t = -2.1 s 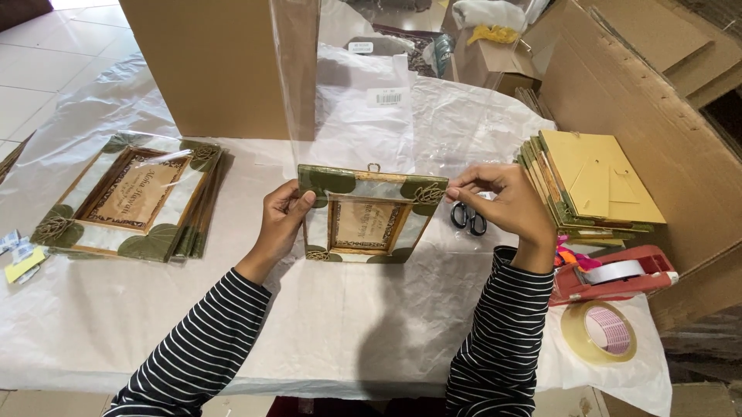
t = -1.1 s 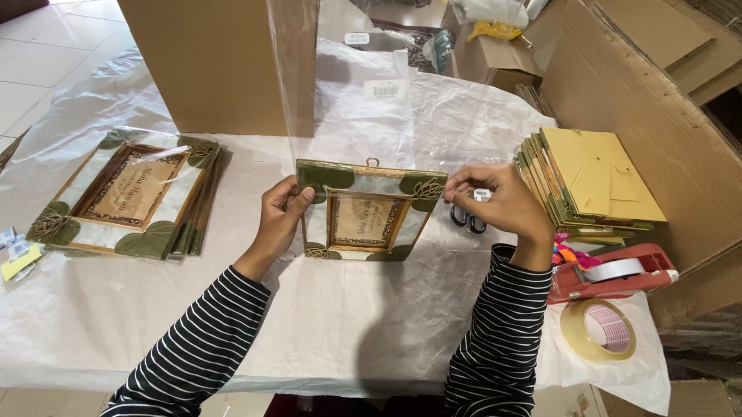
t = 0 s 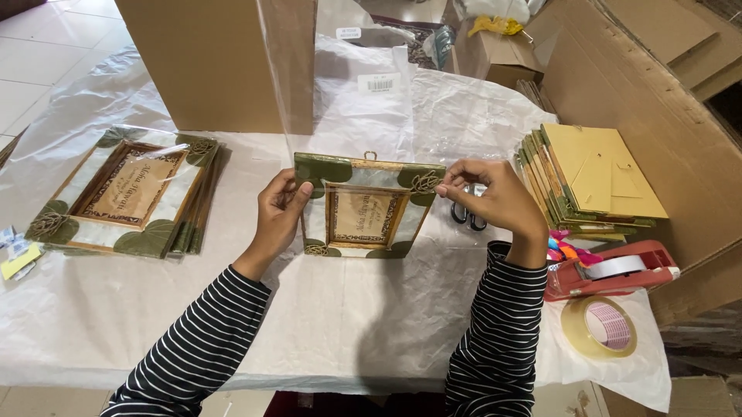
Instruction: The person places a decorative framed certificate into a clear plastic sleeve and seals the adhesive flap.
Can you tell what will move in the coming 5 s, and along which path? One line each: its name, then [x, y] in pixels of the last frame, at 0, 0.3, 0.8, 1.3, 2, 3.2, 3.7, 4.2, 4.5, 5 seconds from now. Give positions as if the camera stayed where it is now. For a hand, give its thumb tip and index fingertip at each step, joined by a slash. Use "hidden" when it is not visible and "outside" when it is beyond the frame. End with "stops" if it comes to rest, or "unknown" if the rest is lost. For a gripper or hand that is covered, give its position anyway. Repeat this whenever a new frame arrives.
clear plastic sleeve: [371, 88] [370, 88] [366, 87] [354, 84] [356, 87] [348, 91] [347, 92] [350, 93] [354, 96] [355, 102]
left hand: [310, 180]/[315, 168] [309, 181]/[314, 170] [316, 181]/[318, 175] [310, 177]/[313, 170] [309, 185]/[309, 177] [293, 198]/[303, 196] [294, 198]/[304, 195] [297, 199]/[305, 197] [299, 200]/[304, 198] [298, 209]/[302, 208]
right hand: [441, 192]/[441, 184] [439, 193]/[442, 184] [435, 186]/[441, 182] [428, 171]/[430, 171] [422, 177]/[431, 184] [422, 177]/[424, 177] [431, 154]/[424, 157] [428, 155]/[426, 158] [425, 162]/[426, 161] [421, 168]/[420, 168]

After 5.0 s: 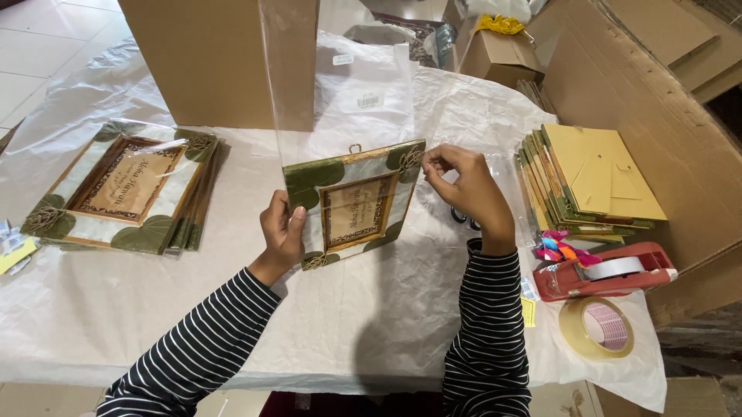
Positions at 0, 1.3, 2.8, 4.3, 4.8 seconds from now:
clear plastic sleeve: [357, 98] [366, 124] [370, 139] [360, 169] [360, 176]
left hand: [298, 206]/[302, 205] [305, 229]/[303, 207] [313, 243]/[320, 203] [314, 251]/[307, 252] [310, 261]/[308, 247]
right hand: [423, 166]/[422, 166] [430, 189]/[428, 177] [437, 191]/[436, 188] [422, 207]/[424, 207] [421, 216]/[424, 213]

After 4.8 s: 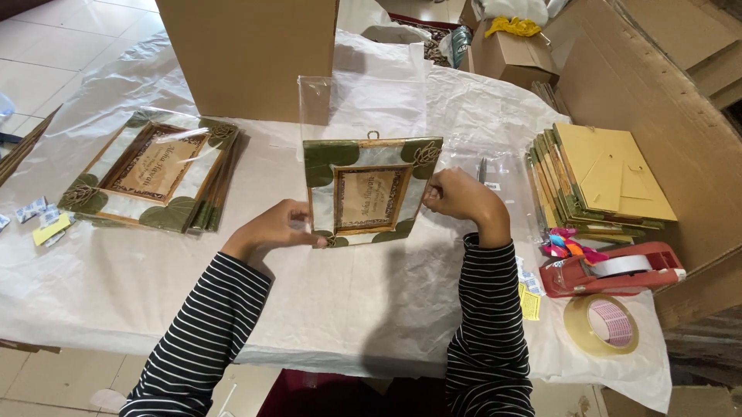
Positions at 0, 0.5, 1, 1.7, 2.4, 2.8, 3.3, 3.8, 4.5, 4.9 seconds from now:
clear plastic sleeve: [372, 167] [373, 169] [373, 176] [374, 185] [369, 177] [367, 175] [362, 175] stops
left hand: [322, 244]/[321, 231] [323, 199]/[318, 212] [323, 207]/[326, 212] [328, 215]/[319, 229] [321, 218]/[324, 192] [319, 209]/[319, 180] [336, 233]/[301, 170] [331, 240]/[298, 172] [331, 237]/[296, 168] [335, 231]/[292, 172]
right hand: [430, 208]/[432, 206] [436, 195]/[432, 193] [435, 194]/[434, 194] [432, 202]/[435, 202] [433, 187]/[427, 185] [428, 184]/[424, 182] [427, 188]/[423, 186] [425, 186]/[424, 184] [424, 186]/[421, 181] [396, 205]/[397, 187]

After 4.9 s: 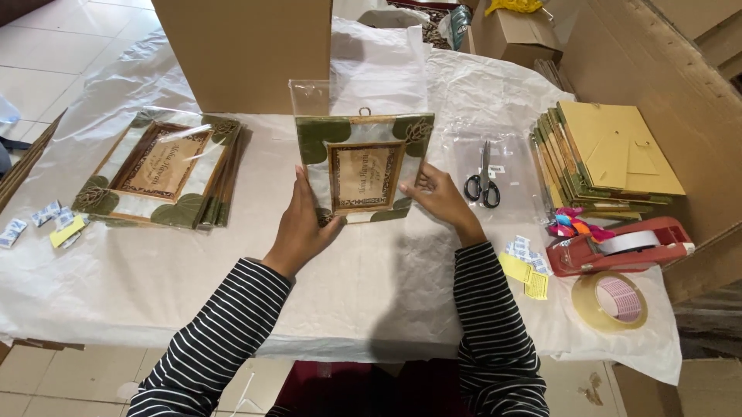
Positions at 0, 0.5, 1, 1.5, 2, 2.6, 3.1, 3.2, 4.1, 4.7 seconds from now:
green leaf-decorated picture frame: [363, 173] [364, 172] [366, 175] [384, 166] [395, 153] [387, 161] [389, 163] [390, 162] [380, 169] [387, 163]
clear plastic sleeve: [364, 160] [366, 159] [368, 163] [385, 152] [398, 140] [389, 149] [392, 150] [392, 149] [382, 156] [390, 150]
left hand: [341, 218]/[296, 162] [331, 196]/[310, 156] [330, 199]/[319, 167] [344, 201]/[327, 165] [367, 198]/[356, 170] [369, 206]/[370, 206] [364, 206]/[367, 202] [362, 205]/[366, 202] [360, 202]/[357, 203] [335, 203]/[341, 193]
right hand: [400, 190]/[400, 172] [426, 182]/[424, 161] [410, 185]/[411, 170] [424, 175]/[448, 150] [432, 173]/[455, 160] [424, 180]/[443, 169] [423, 181]/[441, 171] [424, 181]/[442, 170] [412, 185]/[429, 173] [419, 183]/[437, 172]

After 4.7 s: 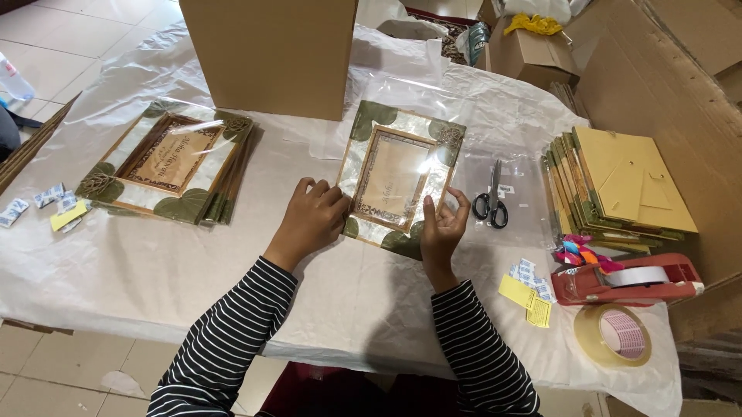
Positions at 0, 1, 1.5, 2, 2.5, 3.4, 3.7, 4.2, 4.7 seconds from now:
left hand: [340, 213]/[347, 203] [335, 224]/[350, 201] [339, 228]/[356, 193] [351, 207]/[343, 175] [349, 210]/[343, 185] [345, 221]/[343, 204] [342, 223]/[340, 209] [340, 231]/[341, 214] [345, 211]/[347, 181]
right hand: [428, 201]/[447, 191] [427, 199]/[446, 188] [440, 195]/[464, 184] [445, 202]/[494, 191] [440, 193]/[449, 190] [428, 226]/[434, 212] [427, 228]/[435, 218] [419, 236]/[424, 219] [428, 224]/[448, 176]

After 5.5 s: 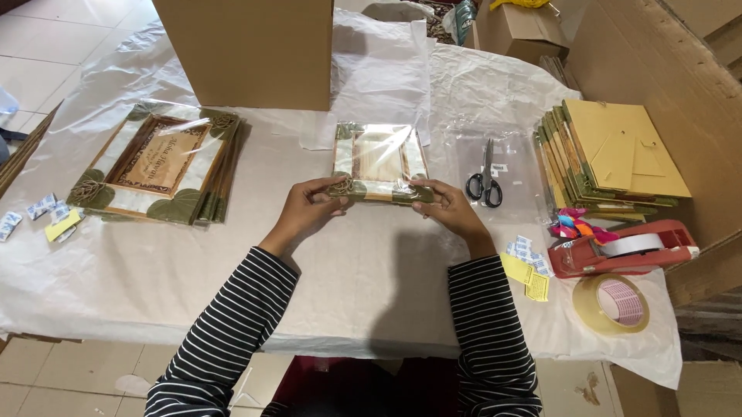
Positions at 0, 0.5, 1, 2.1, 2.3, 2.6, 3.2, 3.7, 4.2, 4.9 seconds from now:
right hand: [410, 208]/[410, 181] [411, 201]/[412, 182] [415, 199]/[412, 185] [414, 193]/[412, 180] [414, 193]/[412, 182] [414, 193]/[414, 181] [415, 195]/[412, 182] [414, 194]/[412, 182] [412, 200]/[412, 186] [413, 200]/[411, 182]

